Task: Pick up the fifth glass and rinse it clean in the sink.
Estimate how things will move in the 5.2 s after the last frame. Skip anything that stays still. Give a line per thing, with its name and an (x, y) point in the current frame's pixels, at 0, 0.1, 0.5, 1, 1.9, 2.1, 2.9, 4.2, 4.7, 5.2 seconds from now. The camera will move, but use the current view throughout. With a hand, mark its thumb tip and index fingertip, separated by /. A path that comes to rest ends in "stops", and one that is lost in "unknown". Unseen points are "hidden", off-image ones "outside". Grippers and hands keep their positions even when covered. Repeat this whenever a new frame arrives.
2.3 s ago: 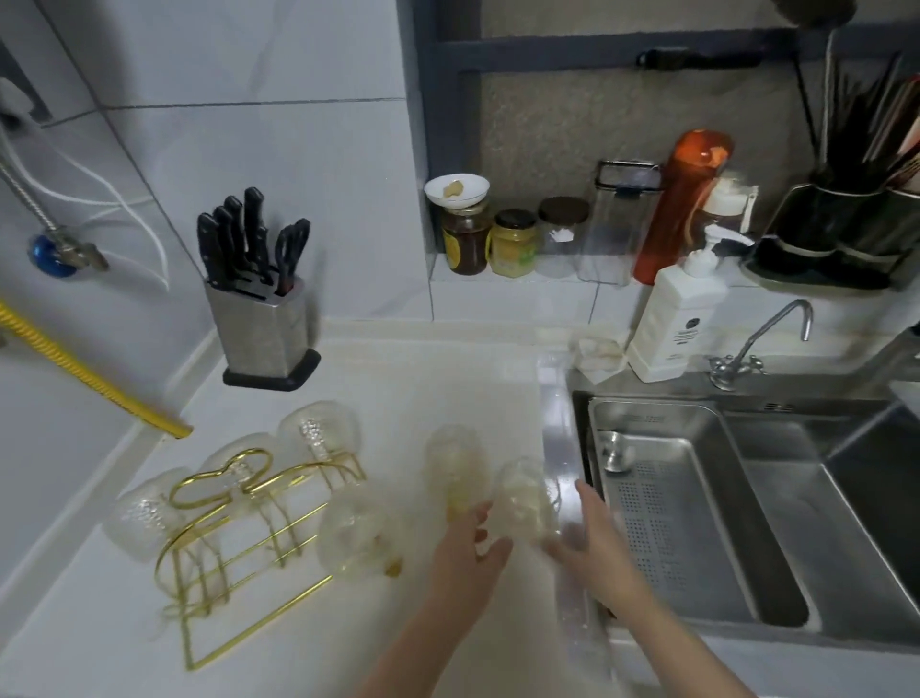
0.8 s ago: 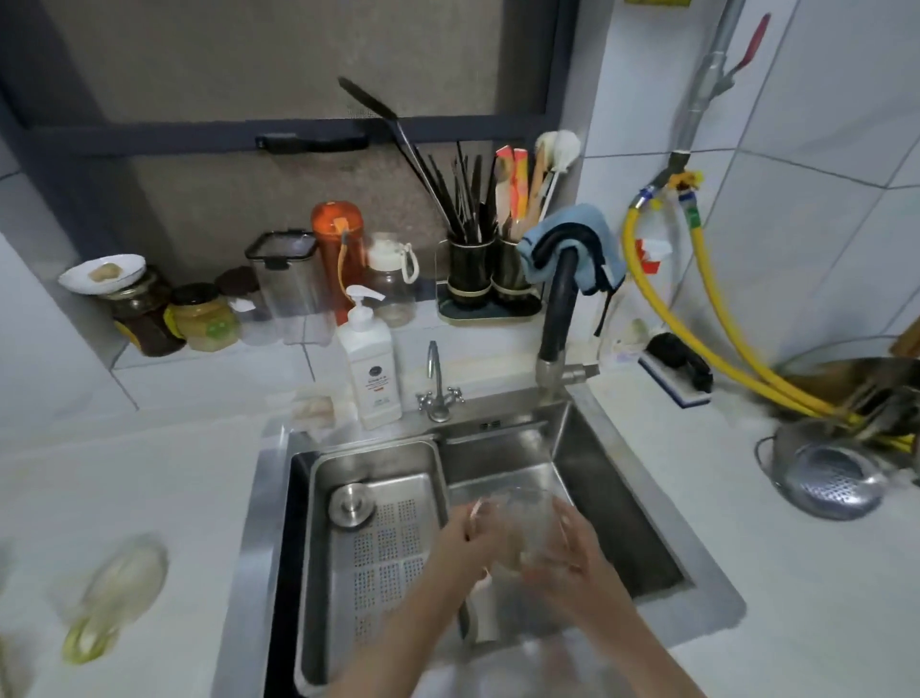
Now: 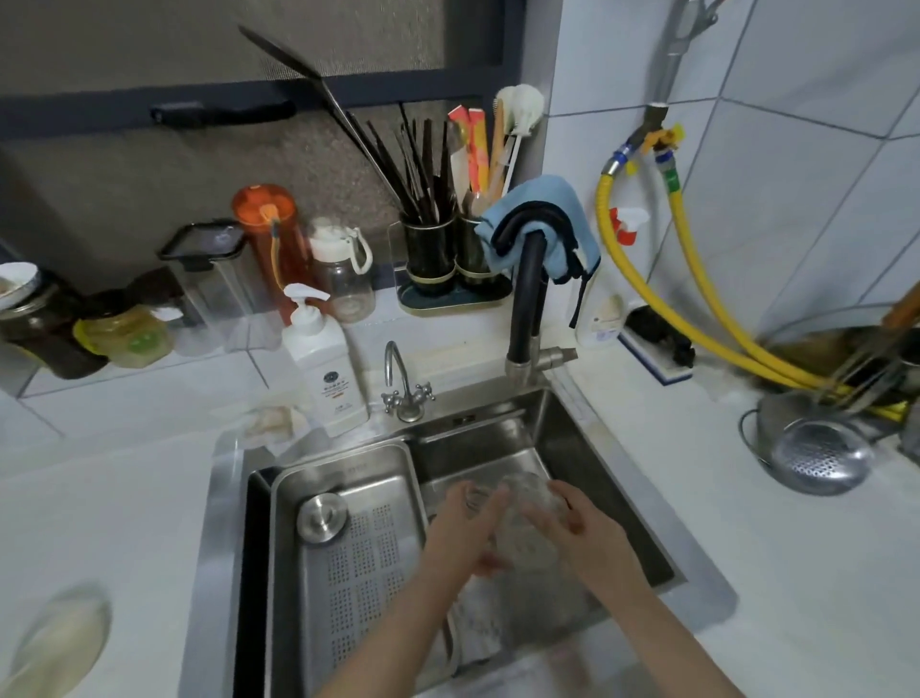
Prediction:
clear faceted glass mug with clear handle: (523, 522) (523, 519) (529, 463) (527, 416) (522, 416) (520, 419) (518, 425) (521, 426) (527, 437) (499, 441)
left hand: (510, 481)/(487, 480) (513, 481)/(486, 477) (494, 446)/(501, 442) (502, 435)/(504, 441) (499, 437)/(499, 444) (495, 441)/(495, 447) (492, 447)/(492, 454) (495, 434)/(494, 418) (509, 455)/(496, 426) (483, 439)/(471, 421)
right hand: (526, 508)/(542, 479) (524, 510)/(542, 475) (533, 475)/(540, 453) (561, 397)/(557, 394) (573, 358)/(562, 358) (574, 358)/(562, 358) (575, 360)/(564, 360) (516, 447)/(512, 408) (524, 449)/(522, 427) (505, 448)/(497, 426)

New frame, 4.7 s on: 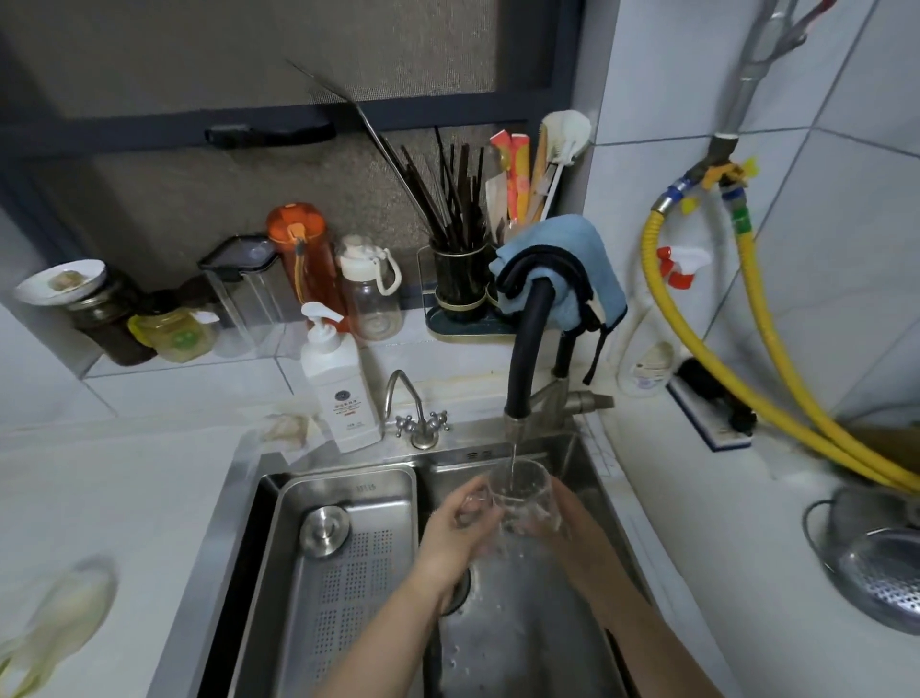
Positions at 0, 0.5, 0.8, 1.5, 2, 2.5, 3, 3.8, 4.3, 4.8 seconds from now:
clear faceted glass mug with clear handle: (519, 499) (491, 496) (508, 506) (498, 479) (473, 468) (487, 468) (482, 470) (493, 488) (494, 481) (494, 473)
left hand: (500, 513)/(492, 477) (477, 489)/(469, 466) (492, 500)/(483, 474) (494, 461)/(463, 427) (499, 455)/(447, 428) (499, 459)/(462, 429) (468, 444)/(467, 444) (490, 447)/(484, 451) (497, 438)/(491, 447) (498, 430)/(493, 438)
right hand: (511, 514)/(519, 484) (498, 504)/(495, 477) (517, 512)/(520, 478) (506, 475)/(513, 458) (502, 474)/(490, 474) (506, 445)/(488, 449) (479, 473)/(464, 462) (474, 469)/(459, 466) (485, 491)/(460, 457) (487, 485)/(469, 453)

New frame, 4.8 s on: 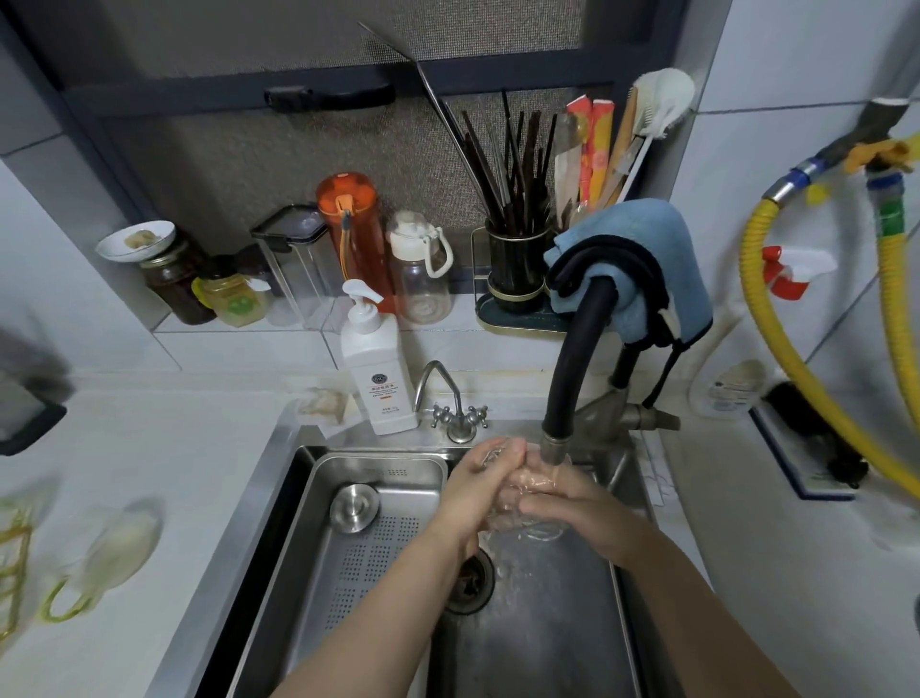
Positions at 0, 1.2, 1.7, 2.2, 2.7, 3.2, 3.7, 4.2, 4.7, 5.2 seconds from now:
clear faceted glass mug with clear handle: (523, 491) (524, 503) (504, 493) (515, 499) (522, 496) (512, 482) (511, 481) (520, 493) (523, 500) (513, 505)
left hand: (534, 444)/(529, 449) (518, 465)/(514, 453) (487, 444)/(504, 457) (483, 457)/(525, 470) (522, 465)/(516, 463) (513, 444)/(499, 451) (504, 440)/(498, 451) (536, 477)/(503, 455) (513, 463)/(506, 461) (495, 463)/(501, 471)
right hand: (513, 504)/(499, 462) (520, 479)/(509, 480) (509, 500)/(498, 486) (539, 477)/(526, 479) (509, 486)/(492, 468) (496, 503)/(471, 476) (503, 492)/(494, 492) (539, 475)/(524, 479) (528, 496)/(514, 495) (520, 498)/(523, 471)

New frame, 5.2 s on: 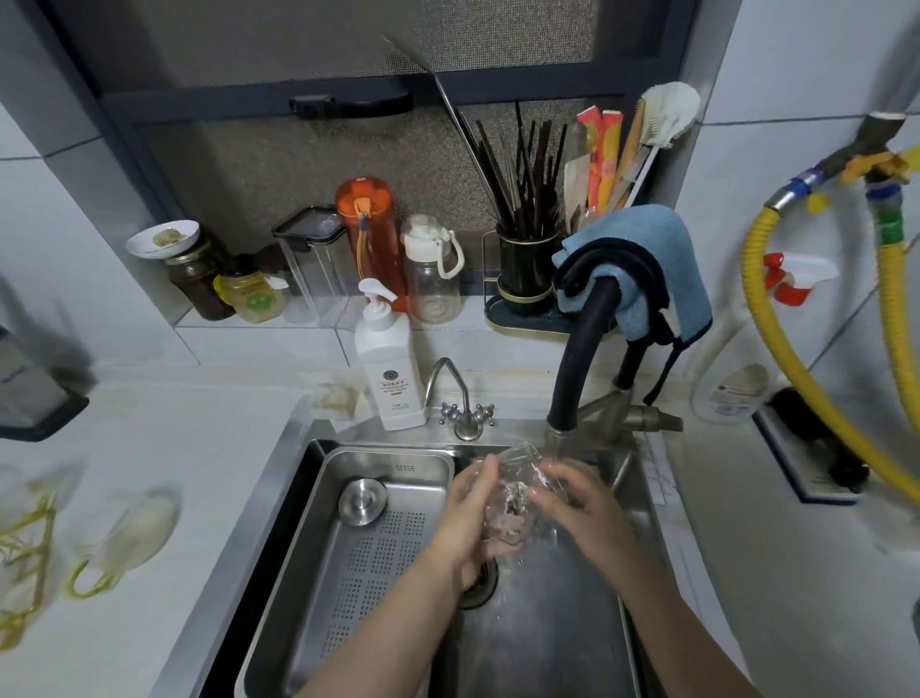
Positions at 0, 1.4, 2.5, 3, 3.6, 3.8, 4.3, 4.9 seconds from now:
clear faceted glass mug with clear handle: (517, 496) (541, 544) (548, 482) (558, 499) (542, 530) (533, 504) (520, 482) (569, 497)
left hand: (502, 456)/(507, 465) (532, 510)/(535, 534) (537, 507)/(529, 456) (544, 531)/(539, 477) (531, 538)/(527, 499) (523, 491)/(515, 465) (520, 472)/(496, 445) (565, 465)/(562, 471)
right hand: (525, 489)/(528, 464) (554, 531)/(545, 538) (548, 511)/(559, 461) (552, 524)/(566, 490) (542, 544)/(549, 513) (536, 498)/(550, 478) (521, 466)/(522, 459) (602, 471)/(586, 489)

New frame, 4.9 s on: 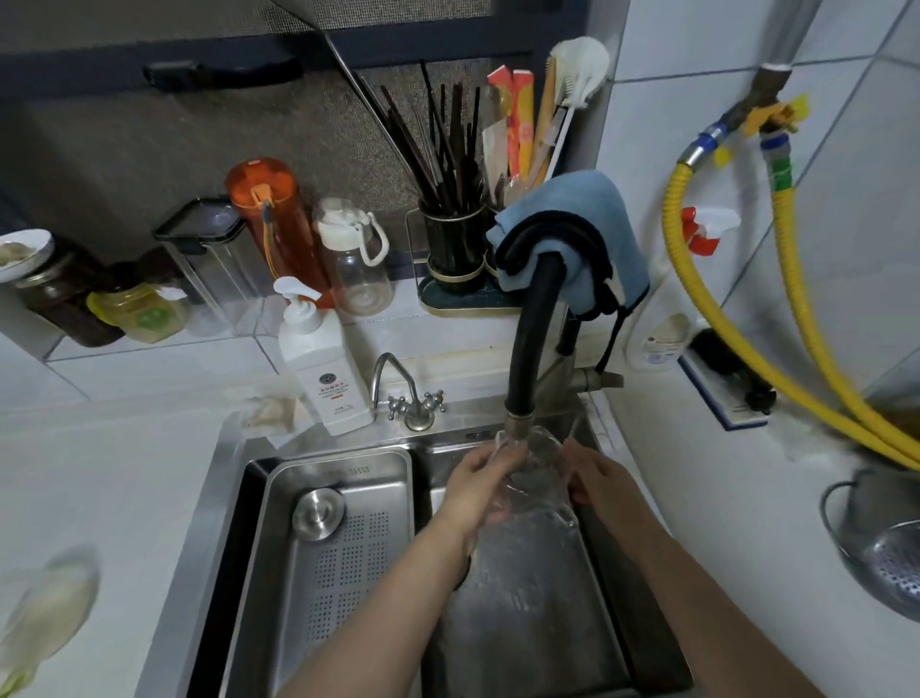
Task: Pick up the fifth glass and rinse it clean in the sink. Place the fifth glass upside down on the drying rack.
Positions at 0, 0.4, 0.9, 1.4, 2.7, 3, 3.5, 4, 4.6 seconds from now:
clear faceted glass mug with clear handle: (533, 474) (537, 466) (532, 464) (518, 476) (526, 586) (523, 614) outside outside outside
left hand: (526, 444)/(522, 449) (526, 440)/(520, 451) (519, 443)/(506, 447) (507, 448)/(496, 460) (515, 549)/(516, 552) (504, 596)/(507, 578) outside outside outside
right hand: (561, 441)/(548, 462) (598, 393)/(613, 393) (593, 397)/(610, 384) (560, 425)/(567, 406) (542, 551)/(543, 520) (540, 598)/(545, 563) (248, 696)/(274, 627) outside outside

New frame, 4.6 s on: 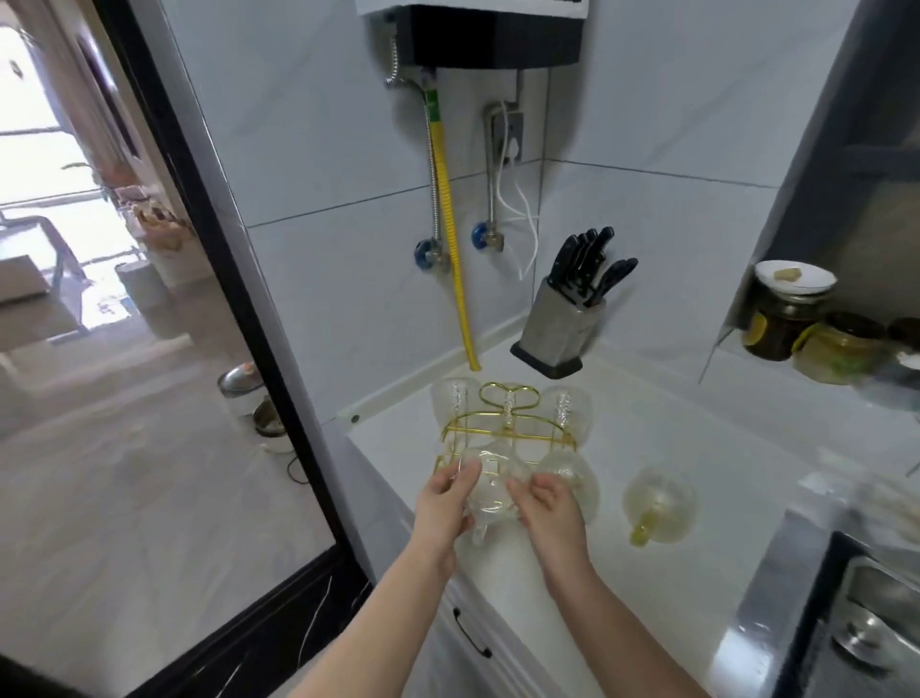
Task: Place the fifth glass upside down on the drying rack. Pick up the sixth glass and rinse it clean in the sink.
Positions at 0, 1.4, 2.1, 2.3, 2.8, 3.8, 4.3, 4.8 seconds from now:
clear faceted glass mug with clear handle: (493, 484) (495, 474) (506, 464) (506, 464) (506, 464) (506, 464) hidden hidden
textured glass mug with yellow handle: (658, 507) (658, 507) (658, 507) (658, 507) (657, 508) outside outside outside
left hand: (482, 460)/(480, 459) (483, 478)/(473, 469) (596, 539)/(594, 522) (648, 539)/(628, 503) (663, 517)/(633, 480) outside outside outside
right hand: (505, 480)/(519, 478) (504, 488)/(512, 493) (638, 540)/(645, 522) (677, 544)/(695, 530) (669, 518)/(691, 480) outside unknown

